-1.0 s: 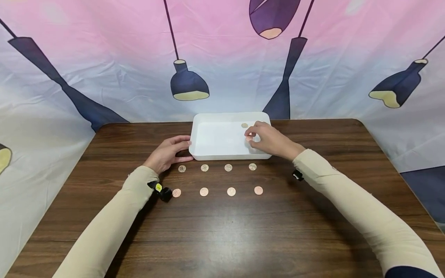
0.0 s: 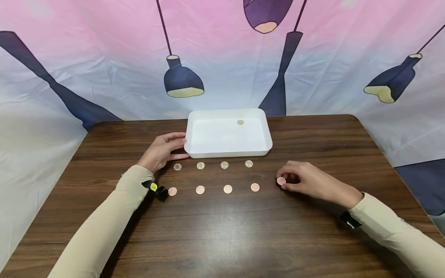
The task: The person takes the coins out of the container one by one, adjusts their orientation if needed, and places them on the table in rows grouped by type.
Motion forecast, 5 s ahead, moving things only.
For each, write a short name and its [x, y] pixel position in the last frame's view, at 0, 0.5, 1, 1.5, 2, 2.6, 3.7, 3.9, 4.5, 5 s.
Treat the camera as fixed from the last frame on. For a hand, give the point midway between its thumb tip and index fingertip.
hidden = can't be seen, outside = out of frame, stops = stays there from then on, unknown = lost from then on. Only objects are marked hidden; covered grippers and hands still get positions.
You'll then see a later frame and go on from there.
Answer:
right hand: [275, 184] [278, 187] [279, 188] [279, 188] [280, 187] [277, 181] [237, 124] [236, 124] stops

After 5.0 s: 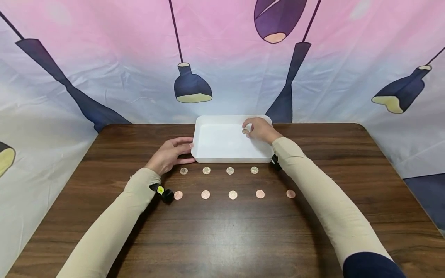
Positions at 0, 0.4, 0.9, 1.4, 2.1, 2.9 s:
gold-colored coin: [245, 131] [245, 131] [244, 132] [245, 134] [262, 137] [284, 167]
right hand: [240, 131] [239, 132] [239, 133] [239, 134] [256, 138] [278, 169]

